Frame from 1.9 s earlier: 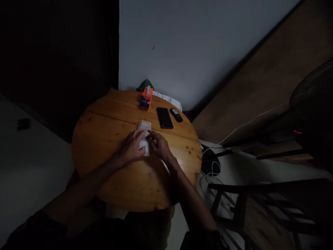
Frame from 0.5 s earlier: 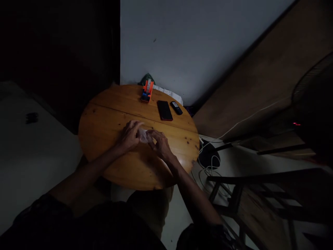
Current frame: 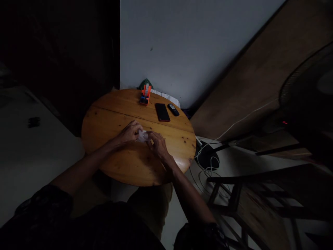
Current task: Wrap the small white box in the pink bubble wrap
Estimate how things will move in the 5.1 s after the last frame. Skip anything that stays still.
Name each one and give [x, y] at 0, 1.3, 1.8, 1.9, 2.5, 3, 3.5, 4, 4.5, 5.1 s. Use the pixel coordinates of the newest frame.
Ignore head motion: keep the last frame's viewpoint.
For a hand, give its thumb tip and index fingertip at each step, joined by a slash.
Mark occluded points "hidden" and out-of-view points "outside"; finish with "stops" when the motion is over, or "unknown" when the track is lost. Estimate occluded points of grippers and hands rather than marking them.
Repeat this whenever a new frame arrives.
small white box: [142, 138] [144, 137] [145, 133] [145, 133] [144, 131] [143, 131] [142, 130] stops
left hand: [139, 135]/[143, 132] [145, 128]/[143, 129] [145, 131]/[143, 117] [145, 130]/[143, 117] [143, 128]/[143, 118] [141, 127]/[143, 118] [142, 126]/[143, 118] [141, 126]/[143, 118] [141, 126]/[142, 117] [139, 123]/[137, 114]
right hand: [147, 139]/[144, 138] [148, 129]/[148, 129] [147, 123]/[146, 123] [147, 123]/[146, 124] [146, 127]/[141, 127] [144, 128]/[141, 126] [145, 127]/[142, 127] [144, 131]/[141, 130] [154, 122]/[152, 127] [148, 127]/[148, 122]

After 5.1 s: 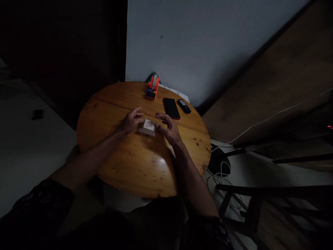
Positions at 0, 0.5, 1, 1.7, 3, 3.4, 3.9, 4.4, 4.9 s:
left hand: [143, 120]/[142, 108] [146, 123]/[146, 111] [147, 123]/[148, 116] [147, 123]/[148, 115] [147, 124]/[148, 115] [147, 123]/[148, 116] [141, 119]/[141, 113] [145, 125]/[145, 114] [147, 126]/[147, 115]
right hand: [154, 124]/[155, 118] [148, 127]/[149, 120] [152, 123]/[148, 125] [150, 126]/[149, 126] [151, 124]/[148, 125] [157, 122]/[155, 123] [163, 120]/[163, 117] [151, 124]/[152, 118] [151, 123]/[152, 118]

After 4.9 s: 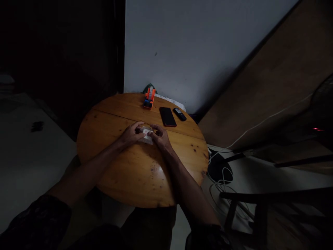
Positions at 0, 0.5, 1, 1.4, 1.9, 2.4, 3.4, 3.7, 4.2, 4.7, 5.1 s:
small white box: [147, 135] [148, 136] [144, 133] [143, 133] [147, 134] [146, 134] [147, 137] [148, 138] [149, 140] [149, 141] [151, 141]
left hand: [145, 135]/[145, 124] [145, 135]/[146, 124] [145, 134]/[147, 126] [143, 133]/[143, 123] [139, 129]/[139, 121] [141, 134]/[140, 122] [144, 139]/[145, 122] [144, 140]/[145, 122] [145, 143]/[148, 123] [146, 143]/[149, 123] [147, 145]/[152, 124]
right hand: [149, 132]/[149, 126] [152, 129]/[150, 130] [148, 137]/[144, 136] [147, 138]/[142, 134] [161, 127]/[159, 125] [148, 138]/[148, 126] [149, 142]/[148, 130] [150, 132]/[150, 133] [162, 126]/[161, 124] [153, 136]/[151, 130] [156, 128]/[154, 131]

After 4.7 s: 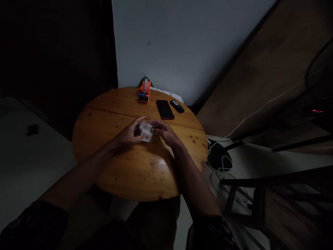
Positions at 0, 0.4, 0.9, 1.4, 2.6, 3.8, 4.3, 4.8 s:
small white box: [147, 136] [149, 136] [149, 144] [147, 144] [143, 135] stops
pink bubble wrap sheet: [146, 131] [149, 131] [150, 136] [146, 133] [143, 130] [141, 130] [142, 133] [140, 140]
left hand: [144, 138]/[145, 117] [145, 140]/[149, 118] [145, 132]/[145, 121] [146, 130]/[143, 130] [124, 125]/[127, 118] unknown
right hand: [150, 131]/[148, 124] [152, 121]/[151, 125] [162, 115]/[158, 119] [145, 126]/[151, 131] [162, 126]/[164, 120] [161, 126]/[162, 120] stops

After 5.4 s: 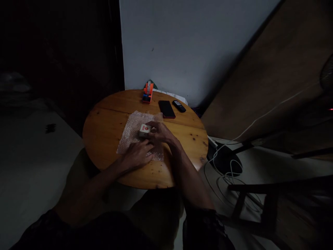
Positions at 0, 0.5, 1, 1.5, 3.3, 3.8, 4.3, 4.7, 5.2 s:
small white box: [145, 131] [177, 137] [177, 139] [177, 139] [177, 139] [177, 139] [177, 139] [177, 138] [146, 122]
left hand: [152, 154]/[155, 148] [151, 154]/[155, 149] [150, 154]/[155, 149] [149, 154]/[153, 152] [148, 146]/[148, 135] [149, 147]/[149, 135] [150, 147]/[149, 135] [150, 148]/[150, 135] [132, 128]/[137, 125]
right hand: [147, 133]/[144, 126] [176, 141]/[178, 131] [293, 184]/[313, 175] unknown

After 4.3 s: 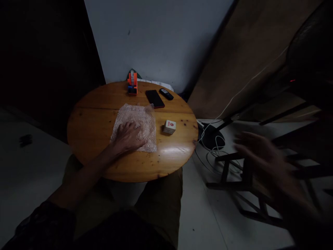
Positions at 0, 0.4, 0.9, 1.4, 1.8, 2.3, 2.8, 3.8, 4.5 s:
small white box: [170, 127] [170, 126] [137, 116] [135, 125] stops
left hand: [145, 140]/[142, 128] [145, 141]/[143, 128] [123, 124]/[127, 120] [125, 127]/[127, 125] [126, 127]/[125, 125] [125, 127]/[125, 125] [125, 127]/[125, 125] [126, 128]/[129, 122] [131, 129]/[136, 116]

